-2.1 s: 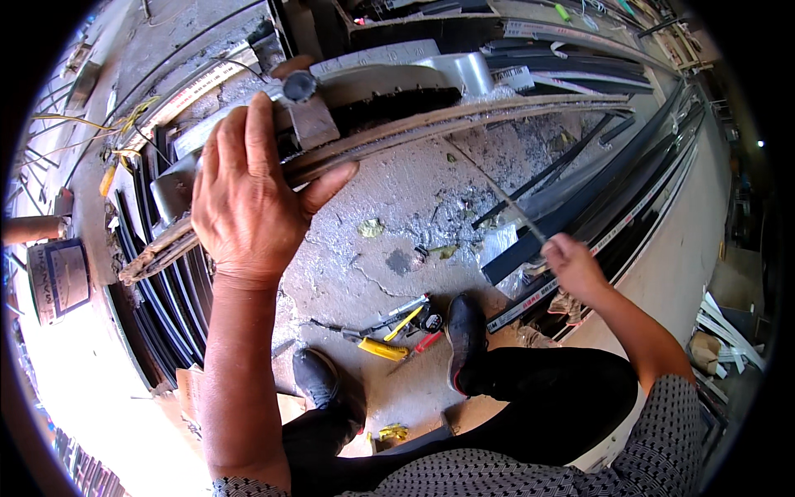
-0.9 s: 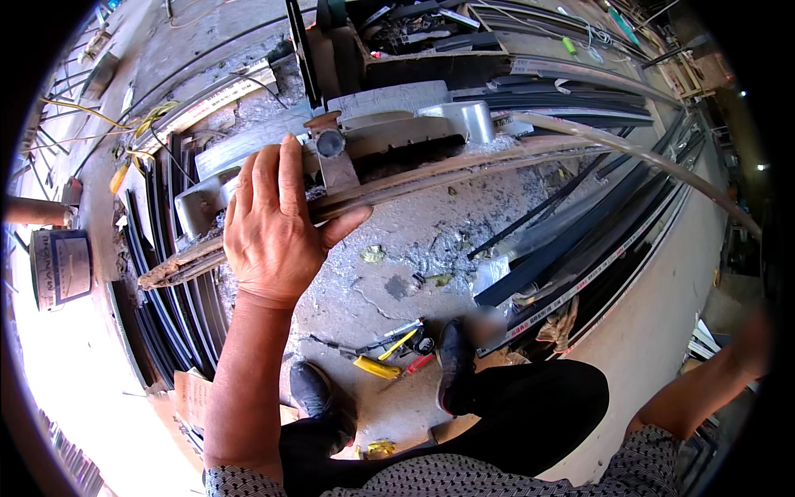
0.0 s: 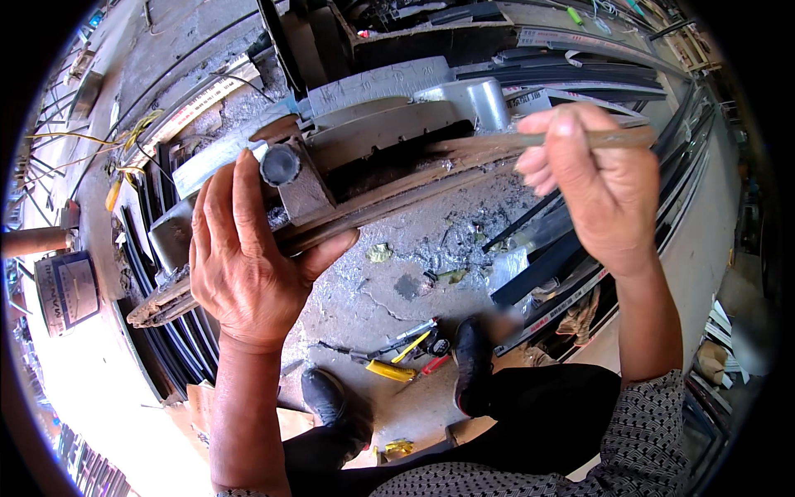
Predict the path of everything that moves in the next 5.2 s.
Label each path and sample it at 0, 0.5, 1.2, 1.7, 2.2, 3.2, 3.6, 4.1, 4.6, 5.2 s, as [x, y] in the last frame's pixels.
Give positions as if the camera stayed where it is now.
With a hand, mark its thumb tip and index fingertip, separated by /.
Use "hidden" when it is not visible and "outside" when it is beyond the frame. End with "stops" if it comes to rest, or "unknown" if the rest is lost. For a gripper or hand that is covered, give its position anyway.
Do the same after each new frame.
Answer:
long rusty metal rod: [534, 139] [552, 144] [578, 134] [541, 143] [553, 136] [497, 133] [496, 131] [502, 152] [506, 134] [505, 166]
left hand: [350, 233]/[247, 149] [351, 236]/[246, 152] [351, 236]/[245, 157] [352, 238]/[246, 157] [353, 239]/[246, 157] [340, 232]/[238, 163] [342, 231]/[239, 162] [351, 236]/[247, 154] [356, 238]/[245, 148] [353, 236]/[248, 147]
right hand: [568, 124]/[527, 130] [686, 141]/[639, 123] unknown

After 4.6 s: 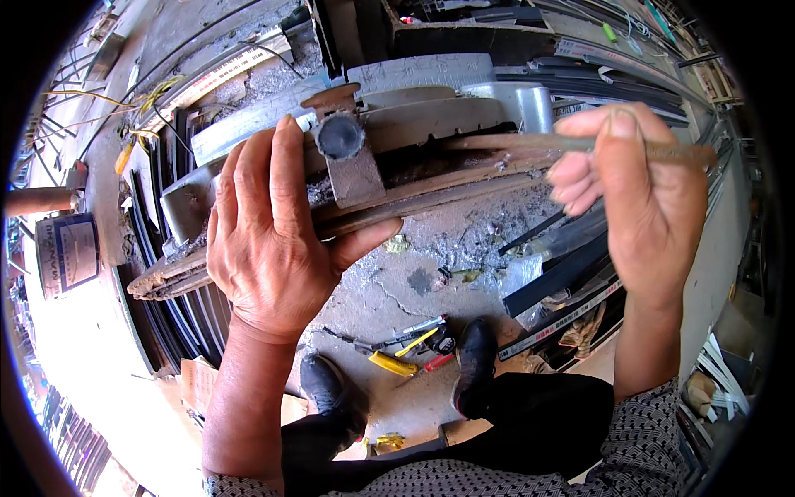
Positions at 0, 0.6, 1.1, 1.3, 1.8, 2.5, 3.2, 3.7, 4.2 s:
long rusty metal rod: [571, 144] [563, 175] [619, 180] [571, 151] [540, 141] [554, 132] [525, 159] [519, 170] [516, 178]
left hand: [392, 226]/[288, 113] [389, 224]/[293, 113] [394, 230]/[292, 124] [399, 240]/[297, 130] [412, 225]/[313, 114] [410, 221]/[308, 118] [394, 227]/[292, 124] [388, 231]/[286, 127] [393, 240]/[289, 136]
right hand: [609, 118]/[561, 125] [571, 153]/[548, 155] [590, 166]/[574, 151] [575, 148]/[561, 144] [537, 134]/[516, 128] [531, 127]/[511, 124] [515, 150]/[508, 164] [502, 171]/[523, 191] [492, 180]/[509, 187]

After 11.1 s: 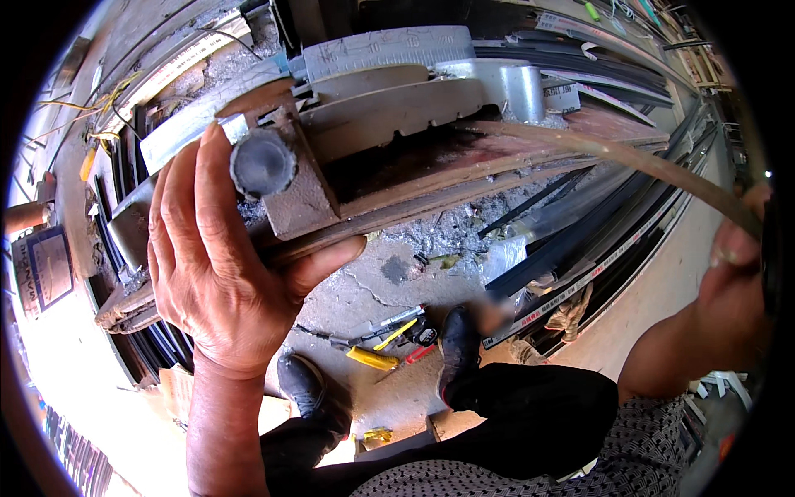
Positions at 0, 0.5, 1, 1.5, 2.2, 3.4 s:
long rusty metal rod: hidden [625, 153] [648, 160] [632, 158] [625, 145] [592, 192]

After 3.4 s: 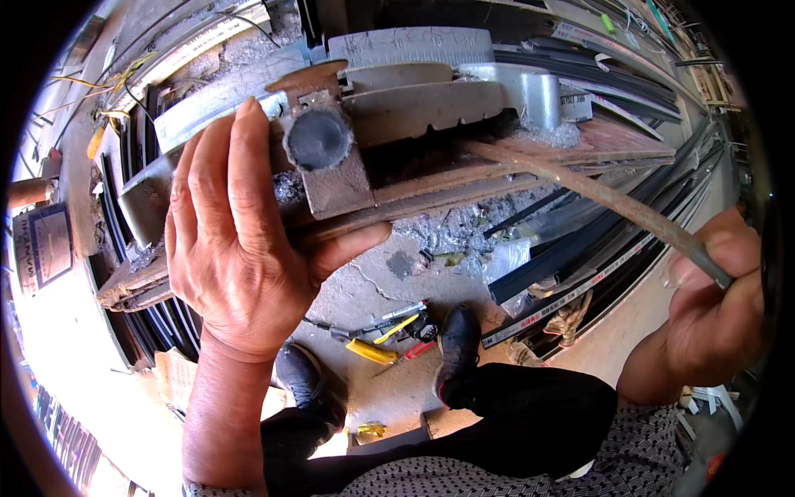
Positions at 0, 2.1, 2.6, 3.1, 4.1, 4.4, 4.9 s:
long rusty metal rod: [602, 195] [608, 177] [623, 161] [652, 171] [590, 153] [611, 168] [598, 157]
left hand: [373, 226]/[256, 98] [373, 227]/[253, 104] [373, 229]/[255, 103] [379, 229]/[263, 101] [361, 223]/[264, 102] [368, 227]/[264, 100] [376, 228]/[283, 94]

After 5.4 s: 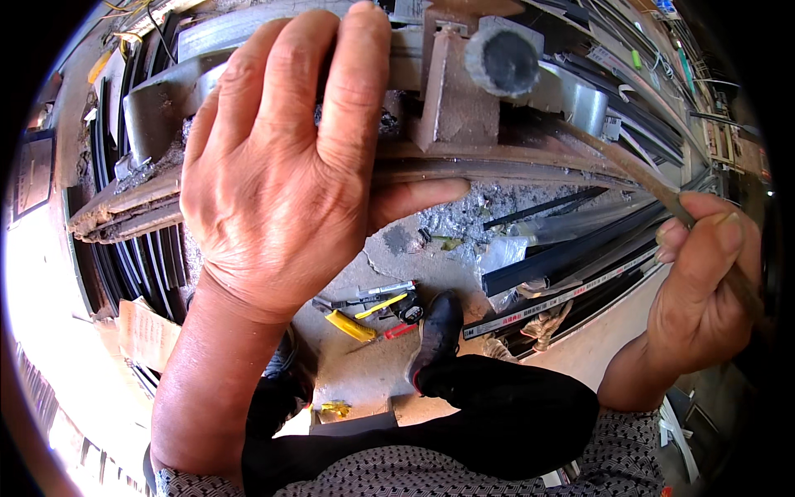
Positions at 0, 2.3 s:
left hand: [405, 162]/[402, 2] [433, 160]/outside
right hand: [727, 207]/[702, 192] [747, 201]/[721, 179]

